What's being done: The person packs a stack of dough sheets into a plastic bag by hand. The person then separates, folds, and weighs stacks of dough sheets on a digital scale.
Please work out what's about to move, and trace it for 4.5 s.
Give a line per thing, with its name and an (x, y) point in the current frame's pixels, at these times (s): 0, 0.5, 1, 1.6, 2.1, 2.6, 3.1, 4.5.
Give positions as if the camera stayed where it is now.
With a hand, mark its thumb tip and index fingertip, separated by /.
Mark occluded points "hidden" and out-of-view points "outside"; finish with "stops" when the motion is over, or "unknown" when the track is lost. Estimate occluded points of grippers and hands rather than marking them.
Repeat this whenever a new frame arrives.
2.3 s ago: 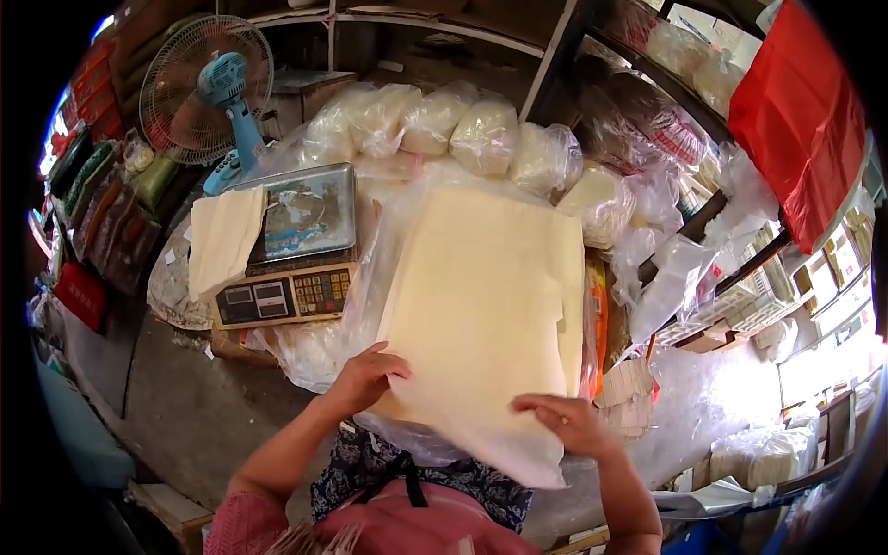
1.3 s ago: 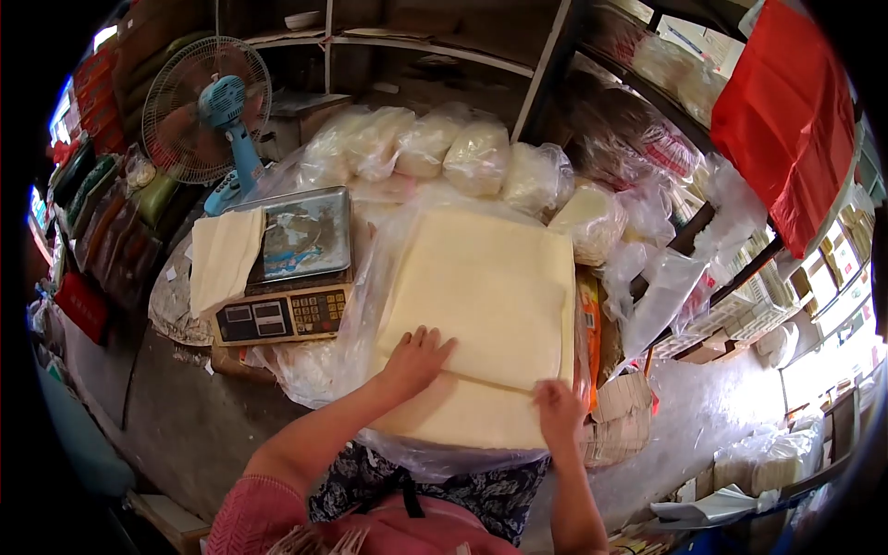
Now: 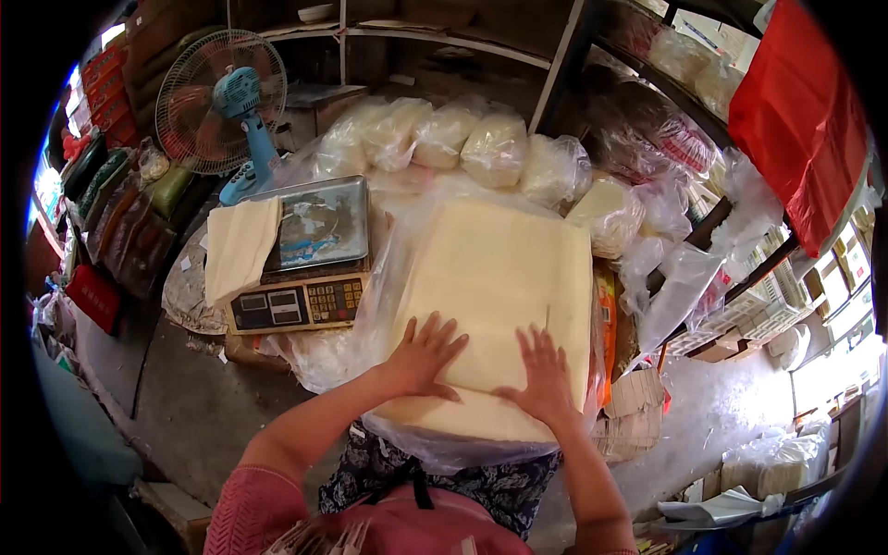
pale dough sheet: (481, 336) (489, 331) (495, 318) (476, 321) (261, 223) (240, 234) (240, 234) hidden
folded pale dough sheet: (241, 247) (241, 247) (241, 247) (241, 247) (241, 247) (248, 235) (301, 185) (327, 226)
left hand: (455, 396)/(463, 337) (434, 330)/(435, 295) (461, 297)/(447, 266) (471, 311)/(451, 271) (338, 249)/(326, 215) (256, 253)/(250, 248) (266, 202)/(262, 175) (387, 391)/(379, 352)
right hand: (501, 391)/(524, 338) (543, 363)/(547, 368) (547, 345)/(552, 360) (514, 340)/(526, 315) (468, 373)/(473, 348) (471, 374)/(475, 349) (471, 373)/(475, 350) (419, 414)/(418, 398)

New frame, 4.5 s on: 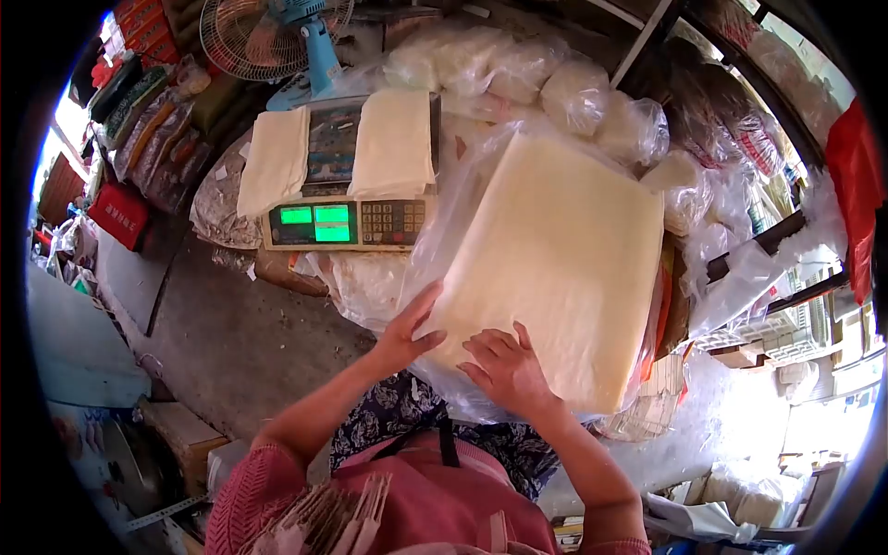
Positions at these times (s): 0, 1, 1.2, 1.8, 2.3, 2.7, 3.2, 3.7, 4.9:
pale dough sheet: (552, 264) (560, 261) (572, 254) (634, 244) (681, 216) (564, 302) (557, 312) (552, 316) (554, 288)
left hand: (439, 331)/(438, 286) (470, 316)/(473, 299) (479, 336)/(484, 315) (485, 360)/(498, 326) (488, 342)/(498, 304) (453, 324)/(466, 320) (491, 305)/(492, 265) (479, 340)/(492, 313) (496, 336)/(505, 291)
right hand: (473, 363)/(475, 345) (502, 338)/(522, 342) (538, 310)/(562, 320) (686, 251)/(704, 259) (635, 375)/(640, 363) (615, 394)/(608, 384) (611, 364)/(617, 353) (561, 363)/(579, 334) (570, 352)/(599, 307)

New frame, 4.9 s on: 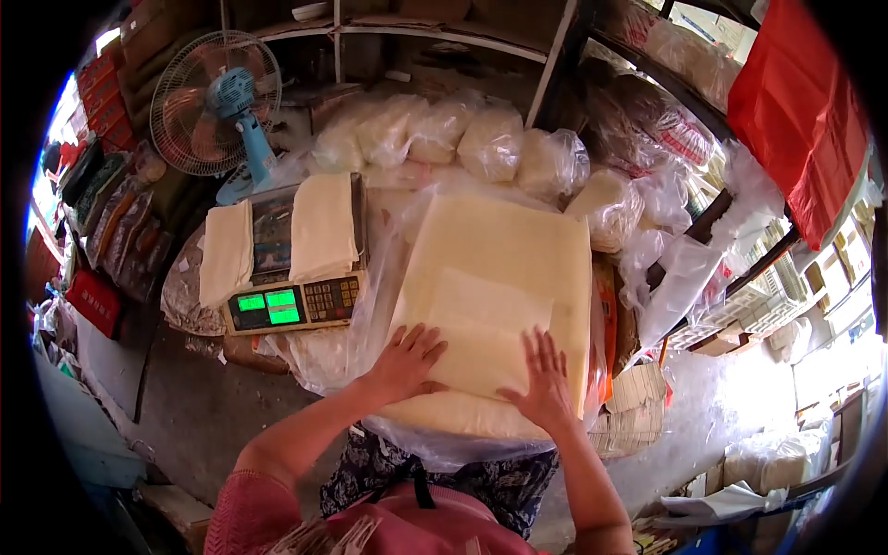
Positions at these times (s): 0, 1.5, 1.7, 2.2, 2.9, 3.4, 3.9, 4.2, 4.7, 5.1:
pale dough sheet: (486, 333) (319, 189) (320, 214) (317, 213) (317, 213) hidden hidden hidden hidden hidden
folded pale dough sheet: (228, 251) (228, 251) (228, 251) (227, 244) (220, 188) (319, 216) stops
pale dough sheet: hidden (481, 309) (481, 309) (481, 309) (481, 309) (481, 309) (481, 309) (481, 309) (495, 308) (562, 234)
left hand: (439, 386)/(439, 344) (310, 231)/(295, 195) (294, 228)/(283, 210) (251, 258)/(232, 258) (205, 186)/(211, 170) (287, 222)/(294, 214) (341, 247)/(335, 228) (353, 285)/(335, 246) (437, 418)/(446, 382) (452, 420)/(457, 374)
right hand: (510, 388)/(528, 341) (473, 374)/(475, 348) (475, 375)/(476, 350) (475, 374)/(475, 350) (476, 375)/(478, 351) (476, 376)/(478, 350) (467, 377)/(468, 354) (427, 412)/(424, 398) (471, 403)/(476, 379) (601, 325)/(602, 321)

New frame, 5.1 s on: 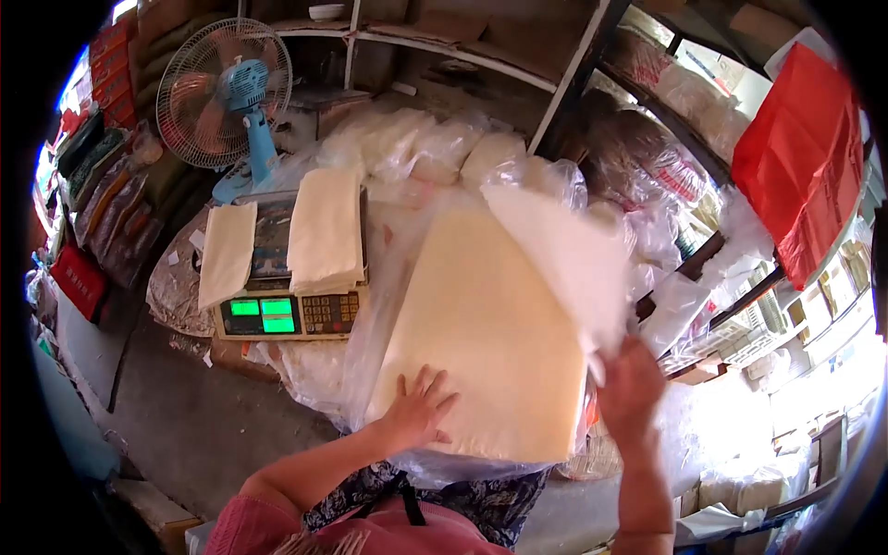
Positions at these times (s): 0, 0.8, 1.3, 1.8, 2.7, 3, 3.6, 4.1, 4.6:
pale dough sheet: (566, 266) (629, 258) (638, 237) (492, 385) (489, 361) (485, 370) (472, 351) (478, 351) (497, 352)
left hand: (448, 440)/(454, 395) (448, 442)/(453, 397) (447, 438)/(455, 389) (404, 399)/(413, 394) (449, 407)/(452, 368) (410, 381)/(417, 369) (402, 395)/(400, 368) (428, 388)/(432, 353) (465, 345)/(454, 310)
right hand: (606, 357)/(608, 353) (686, 281)/(700, 283) (673, 368)/(684, 350) (557, 459)/(548, 447) (529, 393)/(548, 362) (497, 403)/(508, 374) (515, 423)/(515, 413) (503, 408)/(520, 363) (533, 363)/(549, 354)

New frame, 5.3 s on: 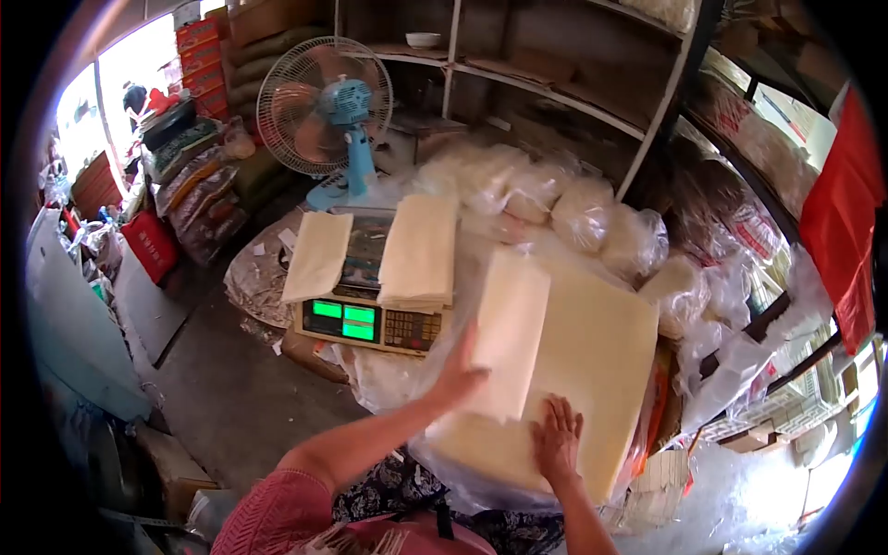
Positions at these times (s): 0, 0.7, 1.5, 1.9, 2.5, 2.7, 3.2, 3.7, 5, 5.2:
pale dough sheet: (505, 333) (421, 240) (421, 240) (421, 240) (421, 240) (421, 240) hidden hidden hidden hidden
folded pale dough sheet: (318, 255) (318, 250) (454, 283) (548, 400) (502, 400) (515, 388) (419, 245) stops
pale dough sheet: (572, 372) (572, 372) (572, 372) (572, 372) (572, 372) (572, 372) (572, 372) (572, 372) (627, 296) (546, 385)
left hand: (486, 372)/(468, 317) (343, 271)/(326, 258) (427, 339)/(429, 336) (498, 407)/(506, 411) (486, 423)/(491, 403) (507, 427)/(497, 383) (411, 246)/(407, 210) (430, 296)/(423, 262) (490, 471)/(505, 437) (491, 453)/(499, 420)
right hand: (530, 427)/(544, 404) (539, 427)/(547, 404) (523, 412)/(543, 381) (583, 428)/(586, 409) (518, 425)/(539, 404) (521, 425)/(546, 402) (537, 444)/(542, 423) (494, 452)/(496, 440) (678, 396)/(679, 376) (553, 482)/(543, 469)

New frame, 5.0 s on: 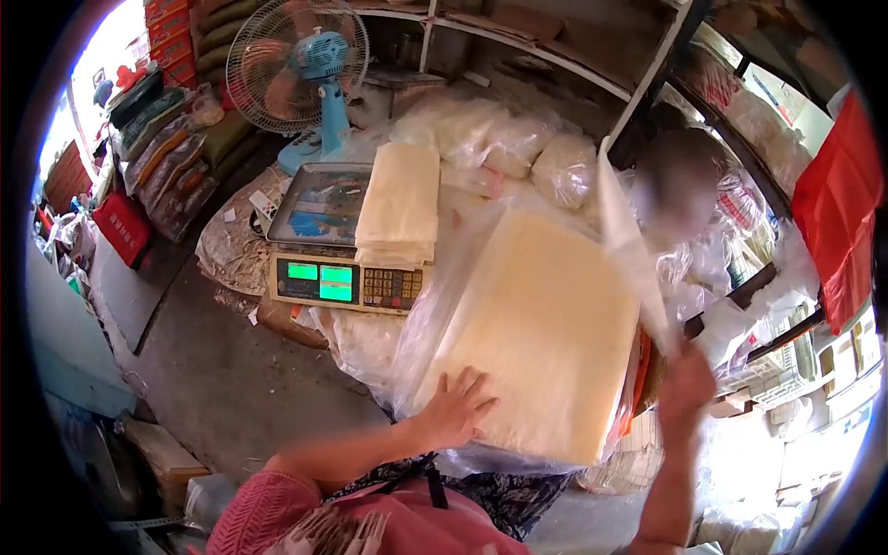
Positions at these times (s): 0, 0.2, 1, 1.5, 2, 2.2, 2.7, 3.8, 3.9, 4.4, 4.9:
pale dough sheet: (633, 253) (536, 344) (536, 337) (536, 350) (520, 371) (522, 369) (535, 357) (541, 354) (536, 349) (447, 193) (398, 203)
left hand: (480, 435)/(494, 399) (481, 416)/(488, 382) (488, 410)/(490, 367) (464, 398)/(478, 363) (442, 365)/(411, 304) (452, 397)/(458, 362) (500, 394)/(503, 339) (521, 348)/(514, 309) (518, 344)/(511, 304) (425, 244)/(410, 187) (397, 224)/(412, 196)
right hand: (674, 358)/(675, 337) (549, 446)/(539, 432) (548, 323)/(559, 305) (528, 382)/(538, 355) (551, 425)/(541, 406) (547, 436)/(549, 421) (557, 399)/(588, 376) (560, 370)/(576, 340) (559, 369)/(572, 343) (522, 412)/(532, 387) (649, 300)/(659, 290)

